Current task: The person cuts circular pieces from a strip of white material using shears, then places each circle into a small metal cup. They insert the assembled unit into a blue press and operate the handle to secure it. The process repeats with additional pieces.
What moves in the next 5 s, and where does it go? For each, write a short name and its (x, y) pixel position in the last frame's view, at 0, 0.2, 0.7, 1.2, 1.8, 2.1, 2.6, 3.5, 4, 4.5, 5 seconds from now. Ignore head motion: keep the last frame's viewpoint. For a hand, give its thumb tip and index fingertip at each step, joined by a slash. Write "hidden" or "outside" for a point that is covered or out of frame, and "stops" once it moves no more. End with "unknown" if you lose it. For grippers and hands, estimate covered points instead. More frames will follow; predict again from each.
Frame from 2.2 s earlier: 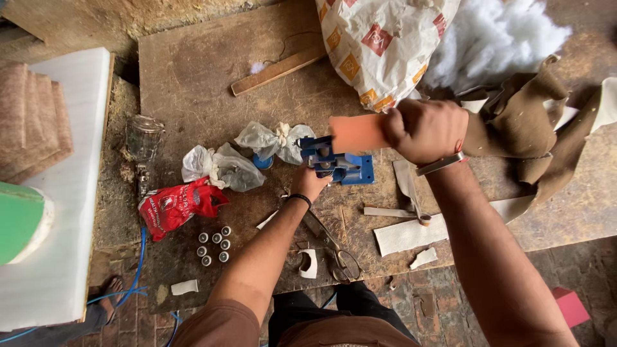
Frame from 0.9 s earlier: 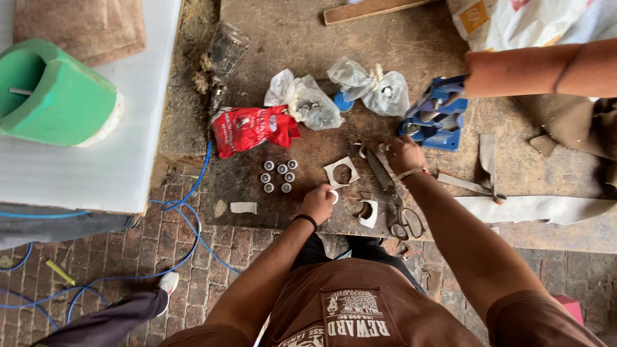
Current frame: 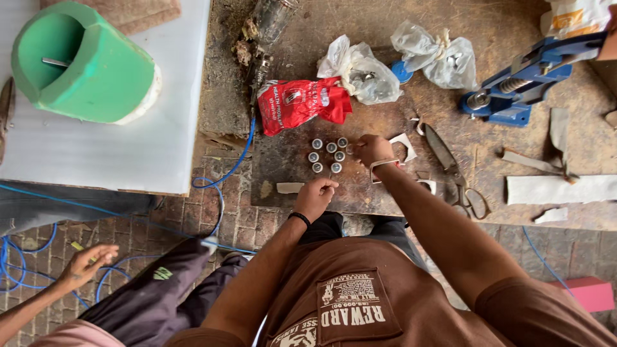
large metal shears: (453, 172) (453, 172) (457, 186) (451, 182) (562, 271) (555, 287) (529, 282) (514, 233) (512, 222) (503, 209) (486, 197)
long white and brown fabric strip: (559, 189) (559, 189) (559, 189) (559, 189) (559, 189) (559, 189) (570, 198) (536, 186) (541, 185) (545, 182) (546, 172)
white square scrap with hole: (403, 148) (403, 148) (403, 148) (403, 156) (528, 247) hidden hidden hidden hidden hidden hidden
white C-shaped fabric scrap: (427, 187) (427, 187) (427, 187) (426, 202) (518, 265) hidden hidden hidden hidden hidden hidden
narrow folded fabric offcut: (554, 154) (554, 154) (554, 154) (554, 154) (554, 154) (548, 167) (591, 124) stops
left hand: (331, 189)/(335, 186) (325, 189)/(328, 186) (376, 185)/(381, 183) (414, 198)/(407, 150) (485, 240)/(493, 231) (506, 181)/(512, 174) (497, 205)/(489, 183) (468, 197)/(471, 186) (466, 198)/(469, 185) (455, 195)/(460, 180) (428, 174)/(430, 165)
right hand: (351, 143)/(353, 145) (359, 145)/(364, 152) (451, 216)/(452, 200) (464, 207)/(463, 195) (532, 293)/(522, 306) (531, 307)/(520, 318) (508, 304)/(503, 319) (496, 252)/(496, 269) (495, 240)/(491, 256) (492, 232)/(490, 245) (477, 227)/(476, 240)

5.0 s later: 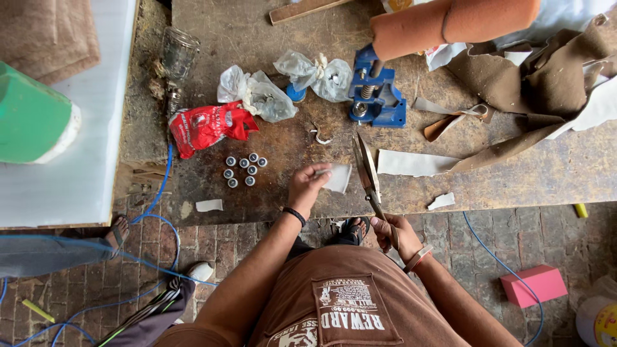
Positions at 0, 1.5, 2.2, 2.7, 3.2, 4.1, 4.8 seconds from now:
large metal shears: (371, 190) (311, 160) (313, 162) (320, 165) (320, 164) (326, 165) (327, 164)
small round-cut fabric piece: (336, 177) (273, 130) (275, 132) (263, 118) (273, 124) (272, 111) (277, 107)
left hand: (327, 177)/(328, 169) (276, 134)/(265, 107) (279, 134)/(270, 108) (264, 118)/(258, 103) (272, 124)/(263, 107) (273, 113)/(264, 96) (274, 110)/(267, 97)
right hand: (372, 219)/(379, 231) (306, 202)/(320, 202) (307, 204)/(320, 203) (313, 205)/(327, 208) (316, 204)/(328, 209) stops

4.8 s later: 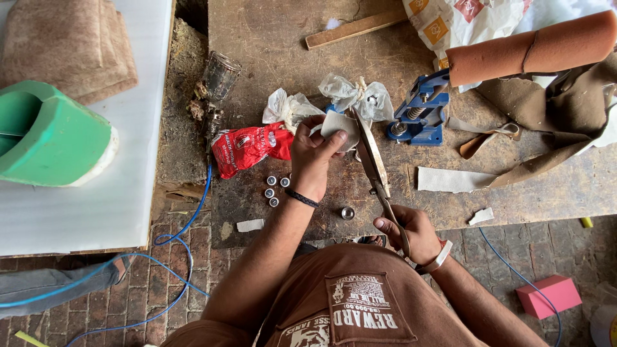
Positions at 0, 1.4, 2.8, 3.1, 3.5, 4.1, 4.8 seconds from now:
large metal shears: (380, 183) (381, 187) (385, 181) (384, 183) (388, 185) (393, 187) (405, 199)
small round-cut fabric piece: (340, 131) (347, 139) (361, 144) (357, 144) (349, 143) (358, 154) (348, 164)
left hand: (341, 134)/(327, 120) (348, 141)/(333, 123) (362, 149)/(345, 133) (361, 150)/(344, 133) (353, 142)/(338, 124) (360, 156)/(346, 130) (345, 162)/(335, 143)
right hand: (377, 224)/(384, 230) (382, 229)/(389, 236) (376, 229)/(381, 221) (379, 224)/(385, 225) (384, 224)/(393, 230) (392, 231)/(398, 229) (406, 233)/(419, 239)

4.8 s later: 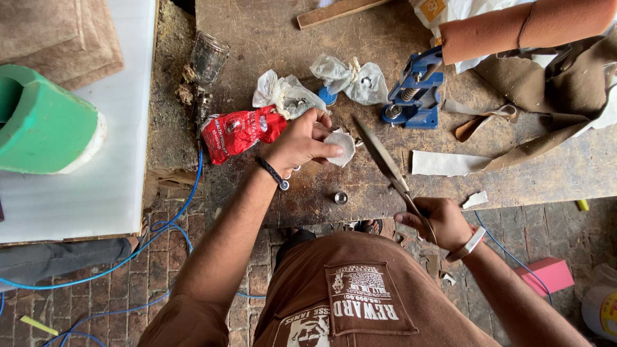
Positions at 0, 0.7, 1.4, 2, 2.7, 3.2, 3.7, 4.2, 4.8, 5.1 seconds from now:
large metal shears: (398, 183) (400, 173) (389, 165) (396, 190) (376, 171) (393, 181) (390, 175) (379, 143) stops
small round-cut fabric piece: (339, 148) (338, 194) (336, 192) (330, 162) (352, 148) (333, 170) (329, 185) (335, 186) stops
knotted clear plastic bag: (352, 78) (352, 78) (352, 78) (352, 78) (352, 78) (352, 78) (352, 78) (350, 82) (355, 90) (353, 93)
left hand: (336, 146)/(327, 127) (338, 204)/(338, 197) (332, 192)/(327, 189) (334, 159)/(333, 160) (354, 143)/(352, 145) (332, 170)/(331, 171) (334, 186)/(327, 185) (335, 190)/(329, 192) stops
right hand: (398, 218)/(412, 224) (401, 198)/(405, 187) (385, 192)/(388, 182) (388, 212)/(392, 224) (365, 222)/(374, 226) (382, 208)/(394, 223) (391, 210)/(400, 201) (364, 86)/(362, 78) (351, 103)/(369, 102) (365, 110)/(370, 108)

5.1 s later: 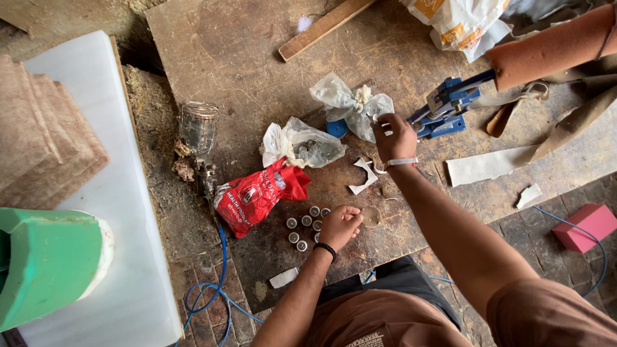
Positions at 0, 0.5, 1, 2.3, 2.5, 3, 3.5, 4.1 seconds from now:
open clear plastic bag: (301, 145) (301, 145) (301, 145) (301, 145) (301, 145) (307, 140) (315, 140) (302, 134)
left hand: (362, 217)/(359, 214) (355, 213)/(354, 210) (373, 118)/(378, 117) (356, 171)/(354, 157) (320, 158)/(323, 149) (311, 146)/(313, 130) (328, 153)/(323, 141) (294, 133)/(296, 123)
right hand: (376, 122)/(381, 119) (364, 175)/(364, 159) (372, 196)/(371, 192) (378, 203)/(376, 200) (378, 203)/(376, 200) (373, 209)/(370, 205) (361, 204)/(360, 203) (382, 207)/(380, 206)

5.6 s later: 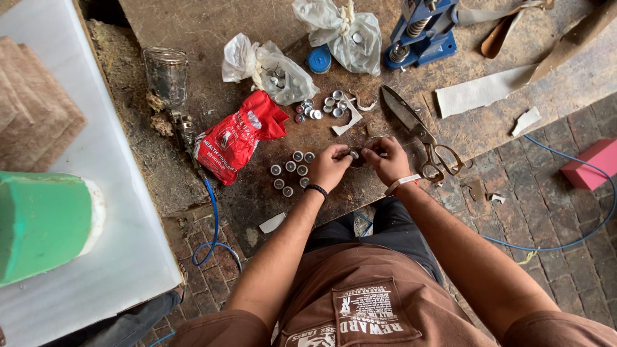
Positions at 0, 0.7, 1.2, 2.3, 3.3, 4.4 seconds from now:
small round-cut fabric piece: (372, 147) (354, 152) (356, 153) (354, 157) (354, 154) (349, 156)
right hand: (362, 153)/(369, 148) (361, 154)/(363, 149) (358, 157)/(360, 153) (359, 162)/(359, 156) (355, 157)/(354, 152) (351, 159)/(350, 155)

